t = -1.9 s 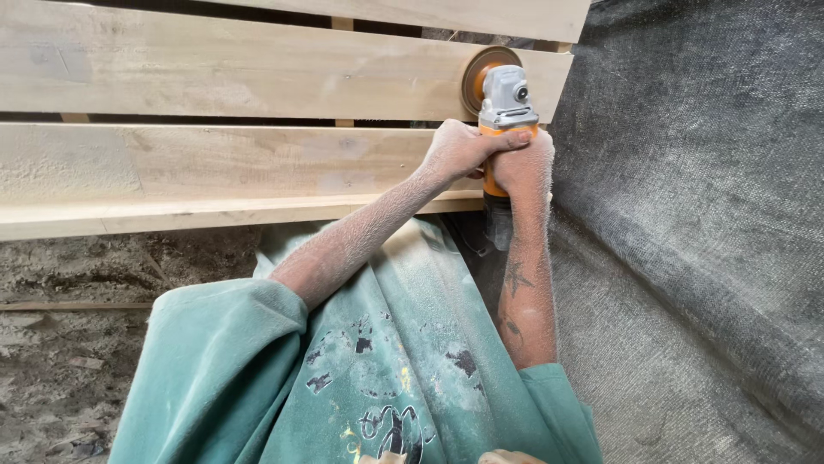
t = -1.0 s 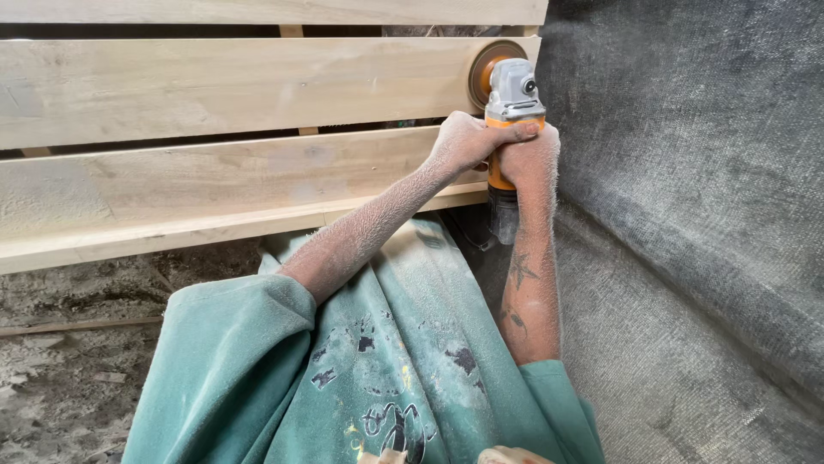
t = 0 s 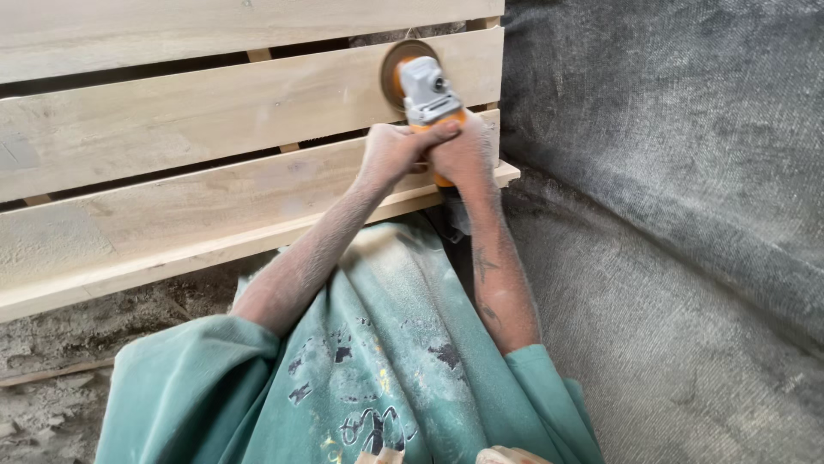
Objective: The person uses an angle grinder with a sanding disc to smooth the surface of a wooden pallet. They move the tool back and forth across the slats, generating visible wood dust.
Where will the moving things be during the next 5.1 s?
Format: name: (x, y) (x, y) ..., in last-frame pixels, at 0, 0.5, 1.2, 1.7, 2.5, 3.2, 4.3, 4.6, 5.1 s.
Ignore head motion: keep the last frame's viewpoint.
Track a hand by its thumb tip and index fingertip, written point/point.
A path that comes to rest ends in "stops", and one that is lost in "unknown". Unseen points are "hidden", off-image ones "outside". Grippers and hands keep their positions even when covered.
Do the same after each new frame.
orange and silver angle grinder: (434, 112) (481, 114) (437, 120) (397, 120) (421, 122) (441, 108) (413, 121) (432, 113) (429, 94)
left hand: (451, 132)/(436, 148) (498, 131)/(474, 153) (452, 140)/(434, 165) (414, 138)/(406, 161) (437, 140)/(425, 160) (459, 128)/(441, 154) (422, 141)/(407, 151) (435, 133)/(416, 147) (434, 116)/(418, 129)
right hand: (422, 139)/(430, 127) (466, 129)/(468, 127) (423, 141)/(430, 136) (386, 144)/(396, 134) (405, 145)/(420, 131) (430, 132)/(440, 120) (390, 139)/(419, 135) (403, 132)/(431, 130) (408, 115)/(431, 114)

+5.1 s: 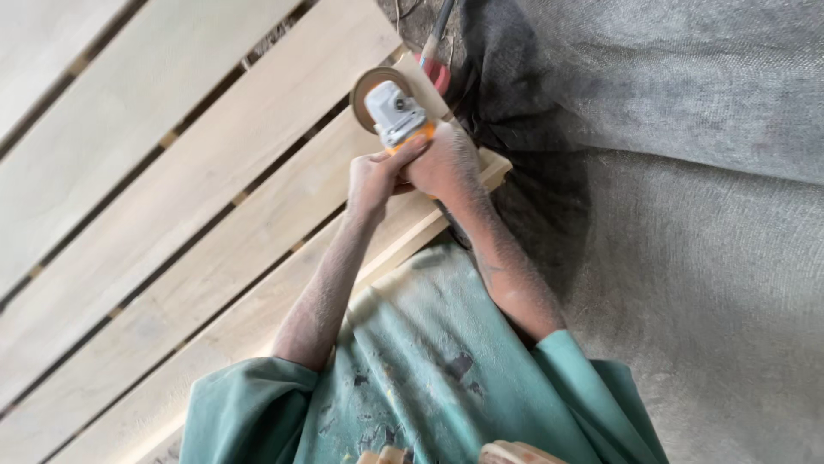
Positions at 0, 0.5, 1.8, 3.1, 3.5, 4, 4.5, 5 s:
orange and silver angle grinder: (404, 130) (354, 160) (422, 133) (391, 182) (406, 150) (361, 196) (392, 173) (444, 111)
left hand: (416, 146)/(417, 159) (365, 175)/(377, 184) (504, 201)/(469, 180) (458, 229)/(449, 212) (471, 205)/(464, 192) (439, 227)/(426, 214) (466, 209)/(457, 194) (507, 174)/(495, 159)
right hand: (396, 160)/(418, 142) (357, 201)/(385, 166) (416, 174)/(423, 151) (382, 219)/(392, 196) (396, 191)/(403, 171) (358, 235)/(361, 208) (386, 211)/(390, 186) (436, 146)/(442, 128)

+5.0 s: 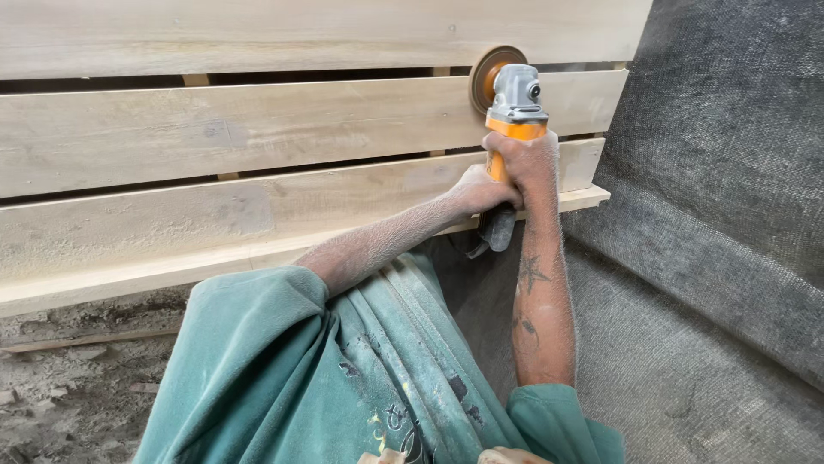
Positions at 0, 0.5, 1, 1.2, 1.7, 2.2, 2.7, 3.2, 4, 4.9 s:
orange and silver angle grinder: (516, 120) (464, 118) (445, 105) (461, 110) (496, 103) (482, 118) (434, 131) (394, 150) (530, 109) (446, 129)
left hand: (519, 207)/(513, 189) (481, 198)/(477, 186) (474, 192)/(468, 181) (486, 195)/(481, 184) (509, 193)/(506, 176) (491, 205)/(488, 192) (435, 192)/(441, 178) (412, 169)/(401, 188) (554, 121)/(510, 147) (463, 148)/(437, 170)
right hand: (491, 140)/(501, 132) (442, 138)/(455, 131) (422, 134)/(437, 125) (436, 139)/(452, 127) (473, 128)/(488, 121) (458, 141)/(468, 132) (409, 152)/(424, 138) (383, 177)/(393, 159) (524, 121)/(518, 125) (426, 148)/(437, 138)

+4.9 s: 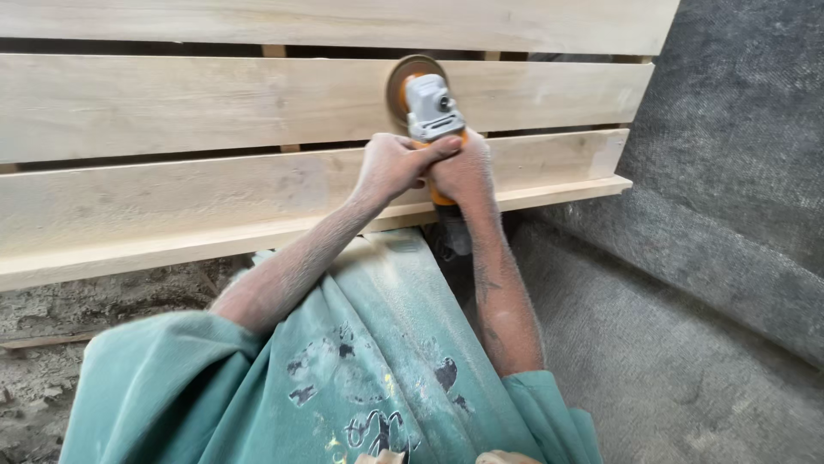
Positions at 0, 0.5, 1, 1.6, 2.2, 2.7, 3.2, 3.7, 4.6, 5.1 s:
orange and silver angle grinder: (436, 129) (531, 125) (396, 127) (453, 113) (421, 136) (464, 135) (426, 135) (439, 139) (480, 145) (444, 149)
left hand: (454, 148)/(427, 170) (555, 143)/(505, 160) (412, 143)/(392, 162) (471, 127)/(437, 157) (439, 153)/(420, 171) (484, 155)/(452, 177) (441, 157)/(420, 176) (458, 160)/(435, 180) (498, 163)/(465, 189) (461, 169)/(441, 185)
right hand: (416, 147)/(428, 137) (523, 138)/(519, 138) (376, 149)/(390, 135) (437, 130)/(442, 126) (409, 159)/(418, 145) (457, 158)/(459, 146) (409, 155)/(420, 146) (427, 163)/(435, 150) (469, 166)/(475, 156) (429, 171)/(439, 158)

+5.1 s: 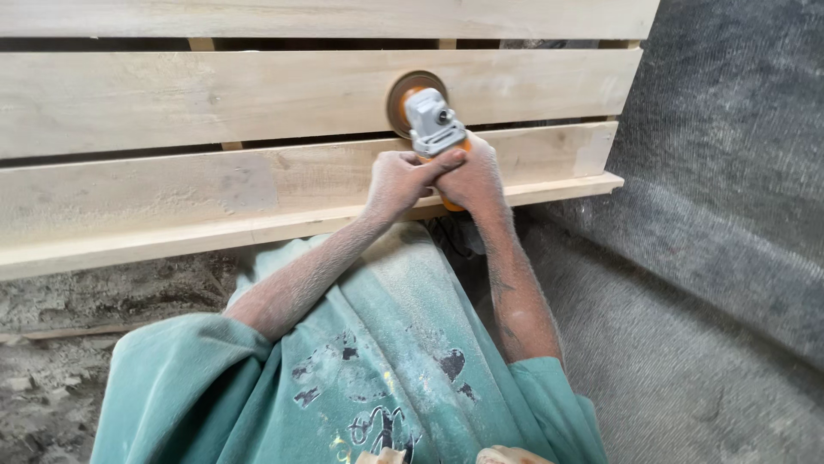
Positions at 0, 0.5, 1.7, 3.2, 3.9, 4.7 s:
orange and silver angle grinder: (438, 139) (434, 129) (457, 112) (348, 118) (420, 104) (397, 97)
left hand: (455, 161)/(436, 177) (453, 148)/(431, 169) (474, 134)/(434, 162) (367, 131)/(352, 155) (437, 130)/(408, 156) (416, 122)/(389, 144)
right hand: (422, 163)/(433, 149) (417, 152)/(430, 134) (444, 131)/(448, 127) (324, 132)/(350, 113) (398, 129)/(421, 117) (376, 118)/(398, 109)

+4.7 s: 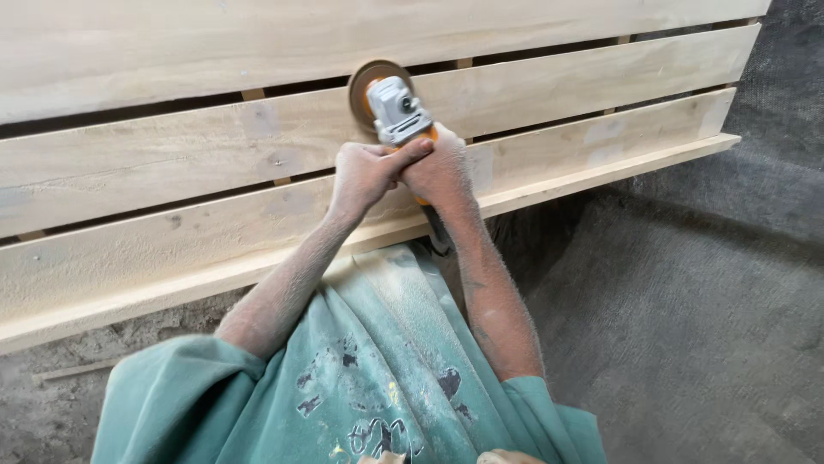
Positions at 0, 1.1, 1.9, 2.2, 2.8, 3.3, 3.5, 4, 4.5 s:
orange and silver angle grinder: (404, 129) (445, 91) (525, 103) (539, 110) (416, 148) (487, 151) (530, 135) (483, 138) (444, 158)
left hand: (425, 150)/(403, 172) (462, 111)/(435, 136) (543, 125)/(502, 150) (557, 124)/(511, 148) (437, 164)/(413, 187) (505, 175)/(472, 193) (546, 158)/(508, 178) (497, 161)/(467, 179) (460, 179)/(438, 194)
right hand: (387, 152)/(407, 140) (433, 114)/(446, 107) (506, 130)/(518, 123) (523, 125)/(527, 126) (398, 171)/(422, 153) (467, 182)/(485, 161) (507, 168)/(523, 155) (468, 165)/(480, 154) (429, 186)/(453, 169)

